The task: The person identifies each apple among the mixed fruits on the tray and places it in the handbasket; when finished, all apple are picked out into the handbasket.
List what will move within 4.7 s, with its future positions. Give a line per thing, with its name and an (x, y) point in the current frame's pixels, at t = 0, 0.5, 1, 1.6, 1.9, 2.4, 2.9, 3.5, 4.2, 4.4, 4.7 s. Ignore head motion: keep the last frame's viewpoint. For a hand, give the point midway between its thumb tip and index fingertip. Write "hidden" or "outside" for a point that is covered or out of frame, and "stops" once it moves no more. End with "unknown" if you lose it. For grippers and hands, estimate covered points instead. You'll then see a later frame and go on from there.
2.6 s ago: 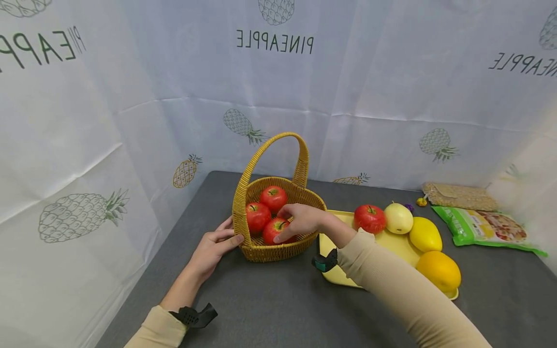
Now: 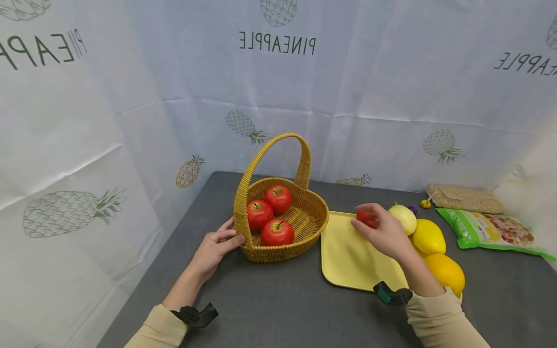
red apple: (369, 219) (371, 220) (370, 222) (361, 229) (353, 231) (345, 232) (345, 225) (339, 211) (315, 210) (311, 207) (307, 207)
right hand: (357, 217) (371, 215) (374, 212) (362, 219) (356, 222) (347, 230) (349, 222) (341, 206) (316, 204) (311, 202) (306, 201)

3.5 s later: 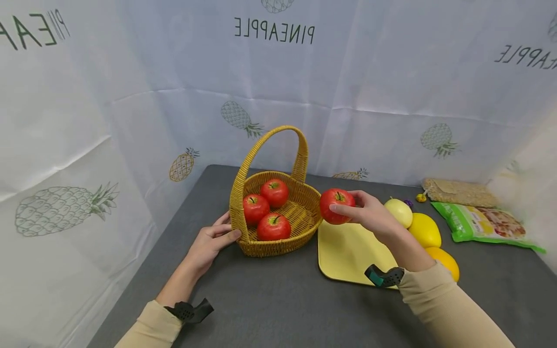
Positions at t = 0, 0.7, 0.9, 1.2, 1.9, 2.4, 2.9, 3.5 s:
red apple: (337, 206) (312, 205) (308, 202) (304, 202) (295, 207) (295, 210) stops
right hand: (339, 202) (314, 199) (308, 197) (304, 196) (293, 202) (292, 204) (291, 206) (300, 202)

